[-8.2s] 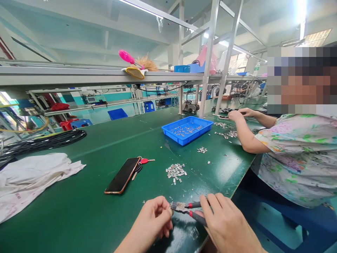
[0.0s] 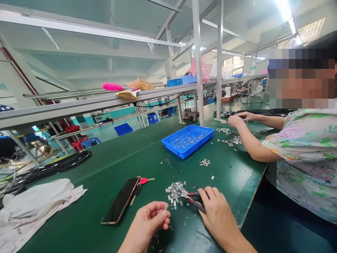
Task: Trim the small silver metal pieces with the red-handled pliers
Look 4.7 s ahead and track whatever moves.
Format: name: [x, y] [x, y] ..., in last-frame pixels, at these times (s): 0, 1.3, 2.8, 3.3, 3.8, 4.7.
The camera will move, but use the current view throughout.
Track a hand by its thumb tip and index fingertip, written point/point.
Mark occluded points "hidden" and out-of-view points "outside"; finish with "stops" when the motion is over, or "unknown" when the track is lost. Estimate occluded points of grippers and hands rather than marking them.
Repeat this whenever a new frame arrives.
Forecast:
red-handled pliers: [190, 197] [194, 240] [196, 246] [199, 250] [200, 250] [197, 252]
small silver metal piece: [166, 208] [169, 238] [171, 245] [171, 247] [170, 249] [172, 251]
left hand: [172, 209]/[169, 208] [174, 236]/[170, 248] [178, 241]/outside [179, 244]/outside [178, 243]/outside [178, 249]/outside
right hand: [200, 202]/[197, 193] [210, 242]/[204, 225] [211, 246]/[207, 228] [213, 252]/[214, 250] outside/[213, 250] [211, 252]/[208, 234]

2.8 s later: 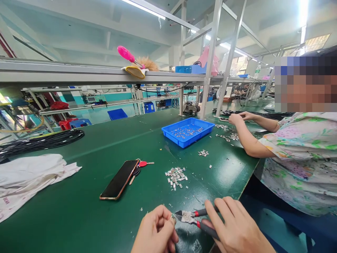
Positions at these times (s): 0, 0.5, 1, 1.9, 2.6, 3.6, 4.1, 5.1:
red-handled pliers: [196, 219] [198, 222] [198, 223] [197, 224] [200, 226] [198, 224] [198, 225] [201, 229]
left hand: [181, 214]/[173, 224] [183, 215]/[173, 227] [183, 215]/[173, 226] [181, 220]/[174, 229] [181, 221]/[175, 229] [183, 222]/[175, 230] stops
right hand: [211, 219]/[206, 204] [211, 224]/[211, 222] [211, 226]/[210, 223] [211, 224]/[207, 209] [213, 227]/[215, 231] [215, 228]/[210, 209] [213, 228]/[211, 223] [208, 234]/[213, 239]

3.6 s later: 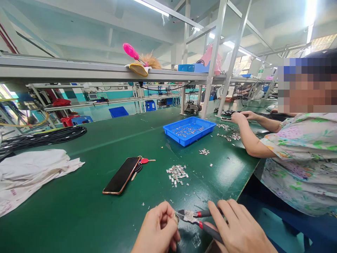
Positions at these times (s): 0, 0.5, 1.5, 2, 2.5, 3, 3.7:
right hand: [215, 222]/[210, 205] [213, 223]/[211, 218] [208, 229]/[212, 233] [212, 222]/[209, 203] [206, 233]/[217, 243] [204, 222]/[210, 226] [211, 221]/[210, 216]

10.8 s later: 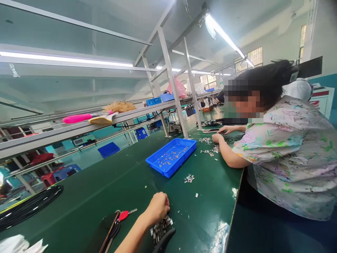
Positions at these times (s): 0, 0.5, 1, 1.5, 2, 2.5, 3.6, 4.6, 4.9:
red-handled pliers: hidden hidden hidden [153, 250] outside outside outside outside outside
left hand: [170, 206]/[167, 207] outside outside outside outside outside outside outside outside

